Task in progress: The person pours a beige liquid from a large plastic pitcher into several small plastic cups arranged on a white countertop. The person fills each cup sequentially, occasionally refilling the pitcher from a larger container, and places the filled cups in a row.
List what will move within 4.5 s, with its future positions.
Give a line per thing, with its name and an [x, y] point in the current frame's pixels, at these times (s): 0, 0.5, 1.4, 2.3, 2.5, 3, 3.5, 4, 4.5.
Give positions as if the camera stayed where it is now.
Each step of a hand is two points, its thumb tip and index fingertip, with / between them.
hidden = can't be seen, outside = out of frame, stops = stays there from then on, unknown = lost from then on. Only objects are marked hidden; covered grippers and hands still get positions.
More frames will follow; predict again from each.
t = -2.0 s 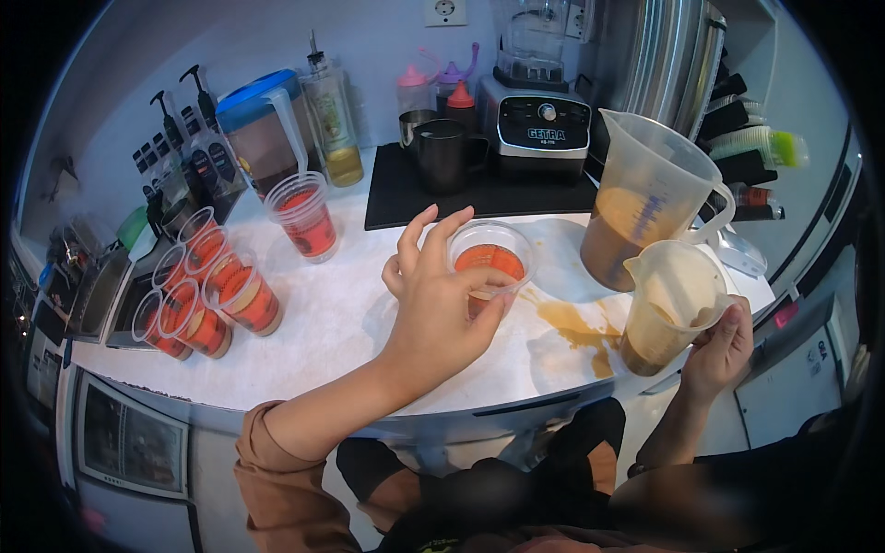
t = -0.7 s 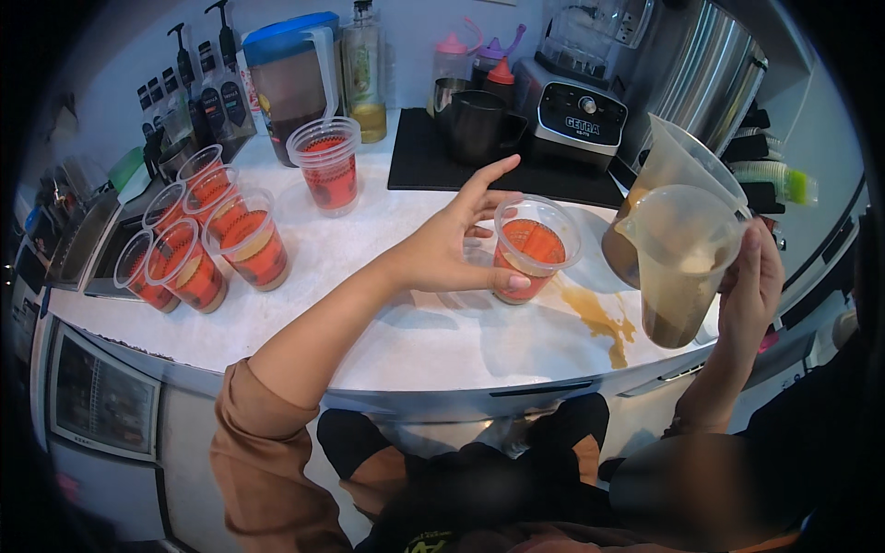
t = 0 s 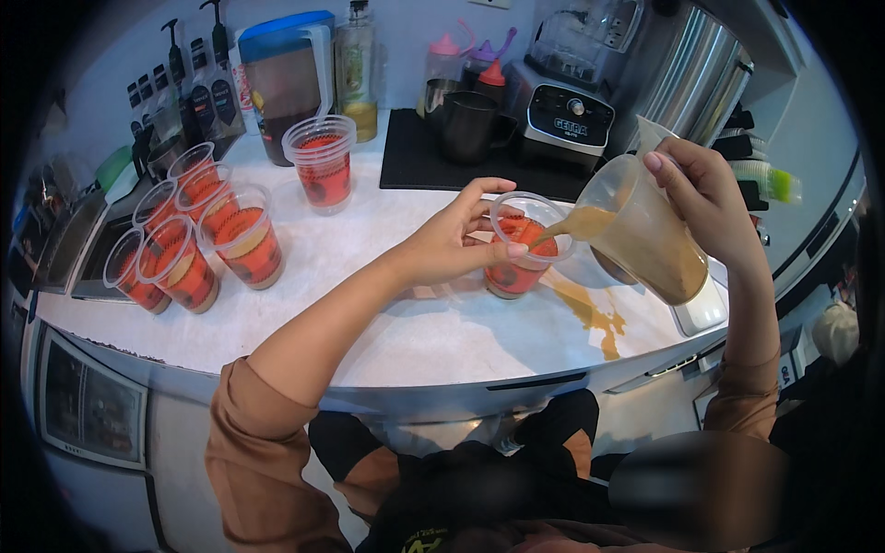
small plastic measuring jug: [639, 228] [639, 230] [635, 226] [643, 241] [644, 238] [634, 244] [638, 244] [623, 256] [635, 294]
clear plastic cup with red print: [523, 246] [525, 257] [520, 258] [519, 258] [520, 258] [520, 255] [520, 256] [382, 265] [223, 67]
left hand: [519, 255]/[513, 187] [504, 209]/[525, 218] [495, 202]/[514, 212] [494, 201]/[514, 214] [495, 197]/[514, 210] [536, 306]/[532, 223] [539, 287]/[530, 214] [414, 300]/[383, 200] [234, 21]/[192, 24]
right hand: [646, 159]/[656, 185] [639, 157]/[651, 182] [664, 157]/[662, 185] [649, 175]/[651, 193] [659, 174]/[661, 196] [643, 177]/[653, 205] [657, 175]/[665, 207] [691, 232]/[674, 255] [695, 276]/[674, 279]

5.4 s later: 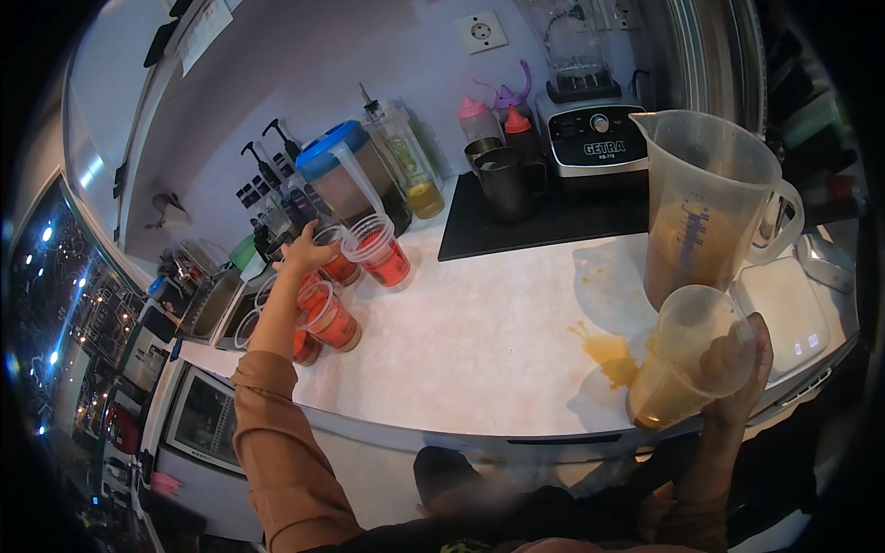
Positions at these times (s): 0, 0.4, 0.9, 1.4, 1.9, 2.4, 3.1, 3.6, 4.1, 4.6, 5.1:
small plastic measuring jug: [687, 357] [688, 356] [685, 354] [683, 353] [682, 319] [562, 255] [563, 257] [530, 254] [534, 272] [594, 277] [586, 278]
clear plastic cup with red print: [378, 249] [378, 249] [378, 250] [347, 221] [477, 260] [504, 311] [504, 317] [513, 314] [510, 313] [494, 309] [495, 310]
left hand: [341, 249]/[315, 223] [338, 214]/[322, 191] [373, 243]/[352, 195] [342, 215]/[316, 168] [425, 280]/[414, 161] [477, 325]/[478, 209] [478, 338]/[490, 214] [486, 348]/[523, 249] [488, 345]/[527, 264] [464, 337]/[514, 263] [460, 341]/[516, 266]
right hand: [765, 332]/[736, 340] [767, 329]/[734, 341] [761, 325]/[728, 339] [760, 323]/[727, 335] [768, 277]/[747, 279] [532, 168]/[569, 189] [488, 205]/[533, 197] [464, 234]/[500, 210] [524, 225]/[547, 211] [659, 242]/[640, 244] [788, 227]/[770, 233]

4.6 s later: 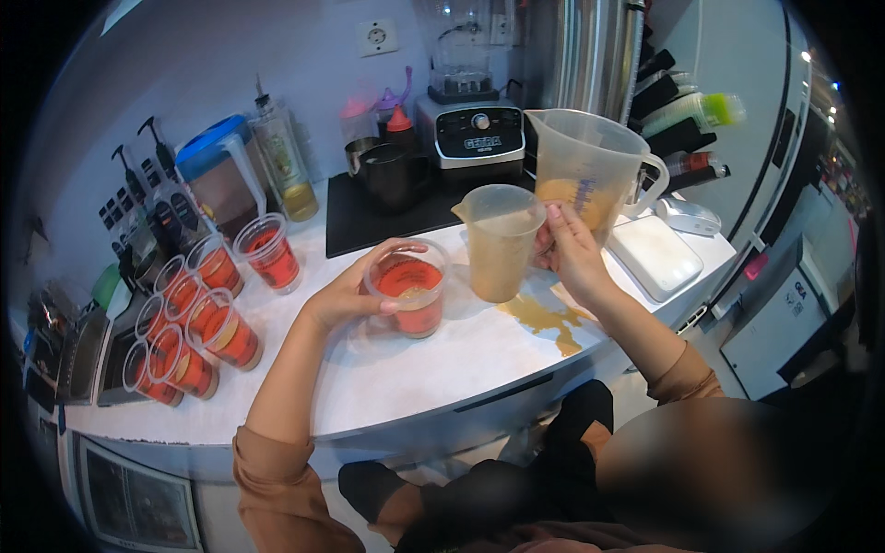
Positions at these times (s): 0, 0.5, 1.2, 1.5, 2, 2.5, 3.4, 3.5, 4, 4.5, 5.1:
large plastic measuring pitcher: [584, 176] [582, 191] [625, 212] [635, 222] [637, 215] [642, 206] [643, 203] [642, 203] [642, 205] [642, 207] [624, 225]
left hand: [395, 314]/[420, 242] [394, 317]/[422, 245] [406, 352]/[423, 281] [411, 352]/[426, 289] stops
right hand: [551, 208]/[531, 213] [654, 188]/[638, 196] [719, 131]/[707, 177] [707, 107]/[710, 158] [678, 90]/[694, 143] [672, 76]/[687, 127] [671, 73]/[684, 126] [671, 74]/[682, 126] [669, 72]/[683, 126] [671, 77]/[687, 128] [694, 126]/[693, 172]

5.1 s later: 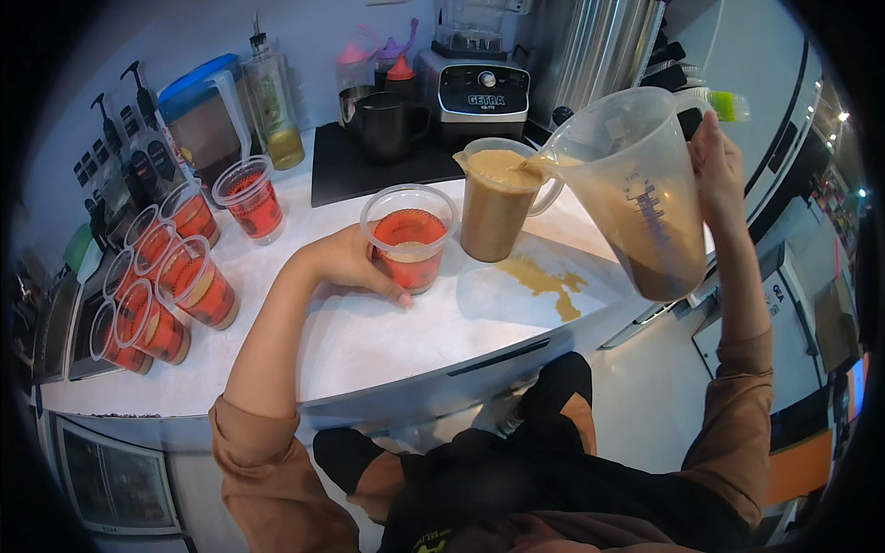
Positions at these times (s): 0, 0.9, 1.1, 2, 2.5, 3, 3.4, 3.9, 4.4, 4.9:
small plastic measuring jug: [496, 200] [496, 200] [498, 200] [536, 205] [548, 195] [543, 203] stops
large plastic measuring pitcher: [637, 194] [598, 126] stops
clear plastic cup with red print: [408, 239] [411, 236] [417, 235] [430, 233] [443, 236] stops
left hand: [403, 309]/[418, 243] [408, 307]/[421, 232] [408, 305]/[420, 227] [435, 299]/[422, 218] [437, 295]/[424, 225] stops
right hand: [711, 114]/[704, 157] [658, 168]/[663, 168] [573, 186]/[564, 182] [607, 161]/[575, 180] [613, 144]/[600, 177] [599, 146]/[592, 180] [598, 143]/[592, 180] [600, 145]/[591, 180] [594, 148]/[587, 184] [592, 148]/[588, 184]

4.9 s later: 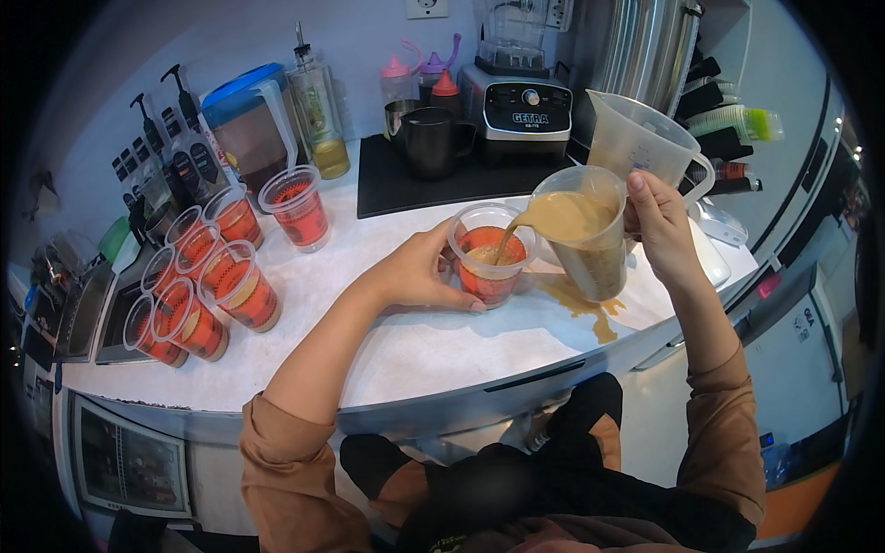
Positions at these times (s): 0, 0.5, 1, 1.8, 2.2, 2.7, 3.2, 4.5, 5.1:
clear plastic cup with red print: [491, 256] [490, 255] [475, 261] [218, 380] [212, 363] stops
clear plastic cup with red print: [296, 209] [296, 209] [296, 209] [296, 209] [296, 209] [296, 209] [286, 203] [302, 182] [428, 155]
left hand: [477, 311]/[474, 238] [494, 309]/[479, 222] [497, 298]/[475, 226] [244, 387]/[194, 353] [234, 364]/[186, 343] [322, 254]/[277, 224] [318, 167]/[305, 168] [325, 165]/[300, 184] [408, 165]/[379, 180]
right hand: [635, 173]/[630, 209] [647, 190]/[631, 220] [649, 216]/[632, 233] [672, 250]/[650, 246] [667, 249]/[649, 254] [662, 250]/[649, 254] [670, 245]/[657, 244] [678, 253]/[663, 269] [658, 249]/[641, 238]

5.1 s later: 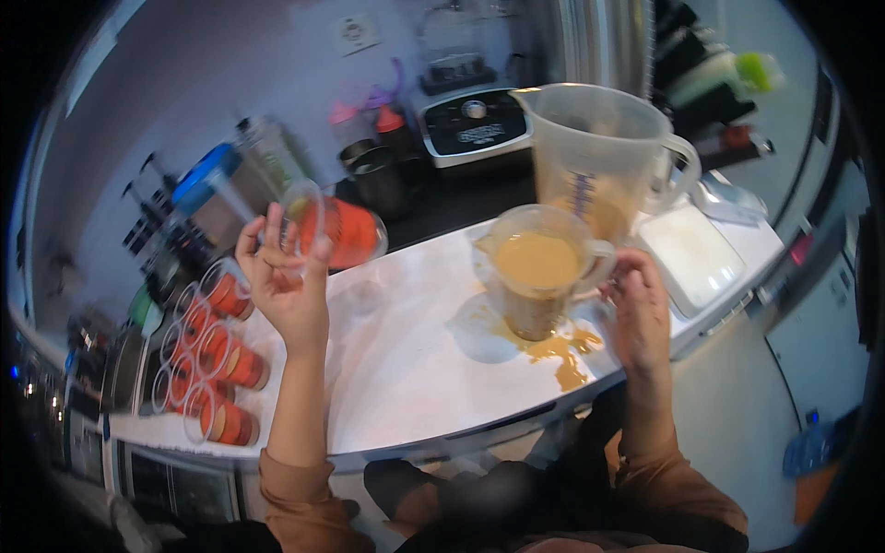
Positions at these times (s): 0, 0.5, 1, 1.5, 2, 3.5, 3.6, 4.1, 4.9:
small plastic measuring jug: [535, 270] [545, 274] [520, 275] [500, 268] [569, 285] [512, 271] [510, 273] [516, 277] [518, 276]
clear plastic cup with red print: [335, 231] [436, 296] [409, 305] [415, 289] [420, 274] [451, 289] [453, 288] [459, 287] [466, 284]
left hand: [324, 243]/[302, 263] [435, 317]/[414, 289] [450, 340]/[411, 255] [485, 314]/[450, 233] [449, 322]/[413, 249] [441, 358]/[440, 270] [445, 357]/[441, 269] [448, 361]/[445, 269] [453, 358]/[451, 296]
right hand: [633, 272]/[614, 259] [617, 240]/[608, 267] [593, 262]/[572, 265] [561, 241]/[540, 257] [638, 256]/[618, 276] [545, 195]/[566, 230] [544, 192]/[565, 228] [546, 193]/[571, 227] [546, 190]/[577, 227]

